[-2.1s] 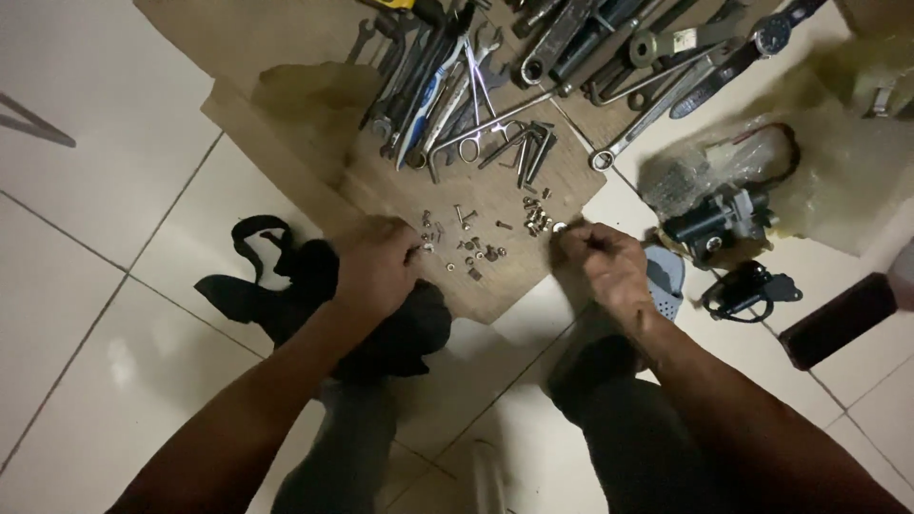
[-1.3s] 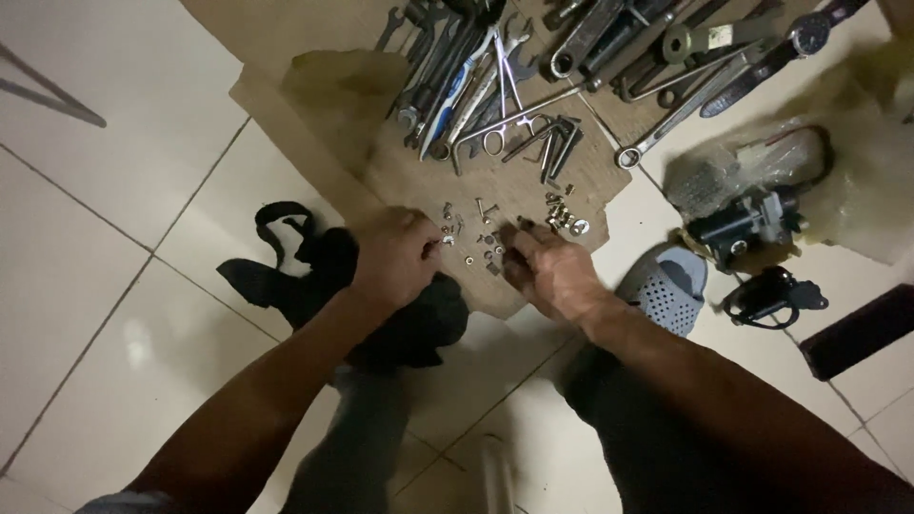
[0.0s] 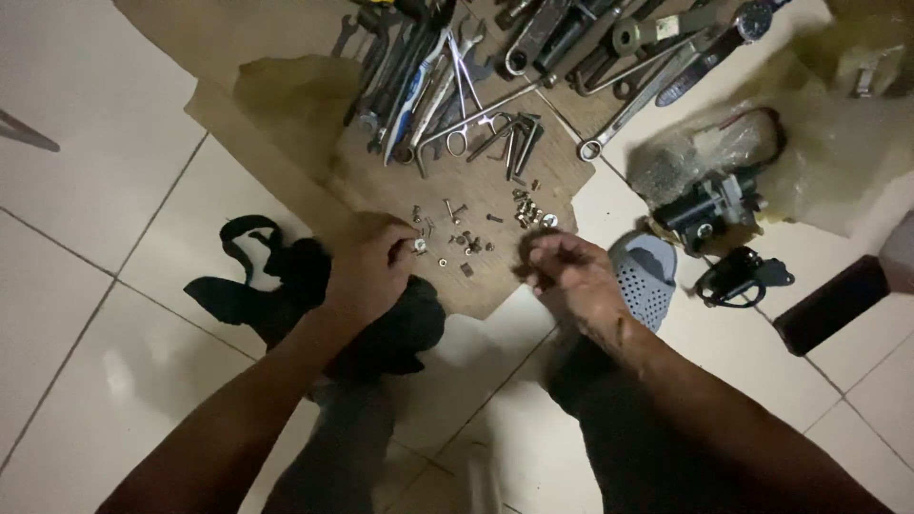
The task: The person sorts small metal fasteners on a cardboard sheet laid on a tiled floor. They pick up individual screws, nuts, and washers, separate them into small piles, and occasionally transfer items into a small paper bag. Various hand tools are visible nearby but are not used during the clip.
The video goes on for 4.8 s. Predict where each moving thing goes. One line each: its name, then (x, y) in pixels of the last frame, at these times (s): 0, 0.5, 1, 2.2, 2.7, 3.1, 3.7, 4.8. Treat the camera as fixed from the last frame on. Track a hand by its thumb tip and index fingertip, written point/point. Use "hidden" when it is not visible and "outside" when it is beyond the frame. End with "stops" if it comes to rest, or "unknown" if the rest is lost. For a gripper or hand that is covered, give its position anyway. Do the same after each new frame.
small dark screw: hidden hidden hidden (527, 284) (524, 294) (526, 299) (524, 308) (520, 299)
small dark metal nut: hidden hidden hidden (545, 285) (535, 295) (537, 298) (530, 313) hidden
left hand: (409, 241)/(413, 230) (422, 260)/(424, 253) (433, 279)/(436, 265) (520, 293)/(523, 272) (523, 303)/(525, 281) (522, 311)/(527, 288) (519, 308)/(521, 302) (516, 304)/(522, 294)
right hand: (534, 257)/(536, 246) (537, 331)/(533, 320) (536, 270)/(538, 253) (539, 299)/(544, 278) (541, 306)/(542, 282) (540, 312)/(539, 295) (536, 321)/(531, 314) (535, 301)/(521, 322)

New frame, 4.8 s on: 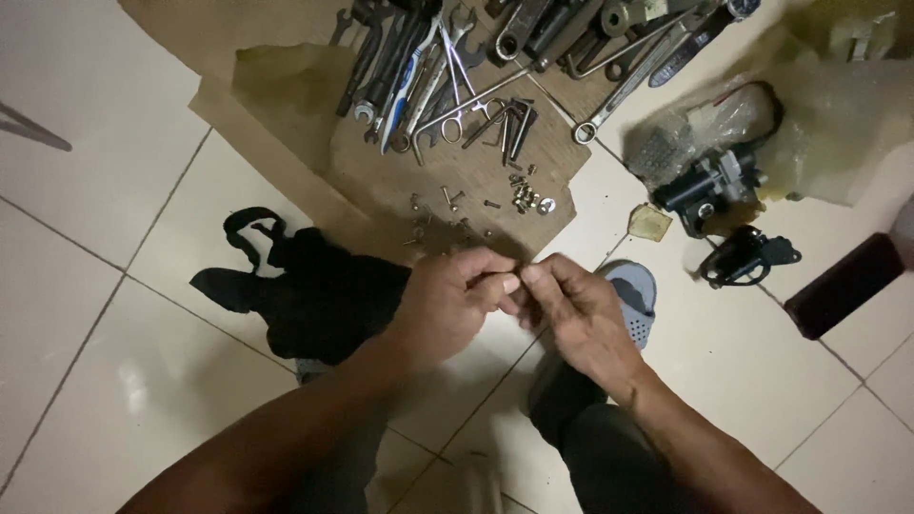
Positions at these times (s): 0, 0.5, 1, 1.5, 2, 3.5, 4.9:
small dark screw: (516, 271) (516, 268) (516, 274) (512, 282) (508, 290) (487, 294) (483, 286)
small dark metal nut: hidden (528, 271) (524, 277) (519, 284) (515, 290) hidden (490, 289)
left hand: (511, 276)/(518, 268) (507, 275)/(517, 265) (511, 280)/(516, 277) (507, 272)/(509, 299) (509, 292)/(514, 279) (488, 283)/(489, 307) (477, 275)/(480, 287)
right hand: (530, 272)/(517, 295) (544, 269)/(526, 272) (530, 273)/(522, 291) (519, 294)/(516, 285) (524, 285)/(516, 296) (486, 302)/(482, 293) (489, 301)/(494, 283)

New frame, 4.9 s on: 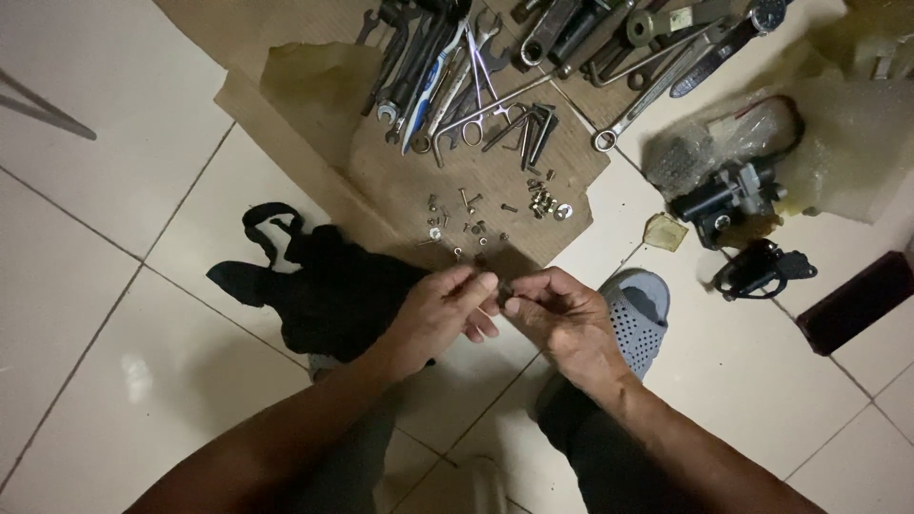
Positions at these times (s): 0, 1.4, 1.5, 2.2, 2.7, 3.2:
small dark screw: (501, 290) hidden hidden (475, 275) (458, 263) (493, 288)
left hand: (497, 279)/(497, 291) (470, 253)/(465, 251) (480, 271)/(471, 261) (472, 275)/(472, 278) (472, 259)/(467, 258) (505, 295)/(510, 281)
right hand: (507, 304)/(512, 287) (484, 259)/(495, 255) (478, 282)/(494, 279) (541, 230)/(545, 234) (549, 189)/(550, 189) (500, 293)/(502, 292)

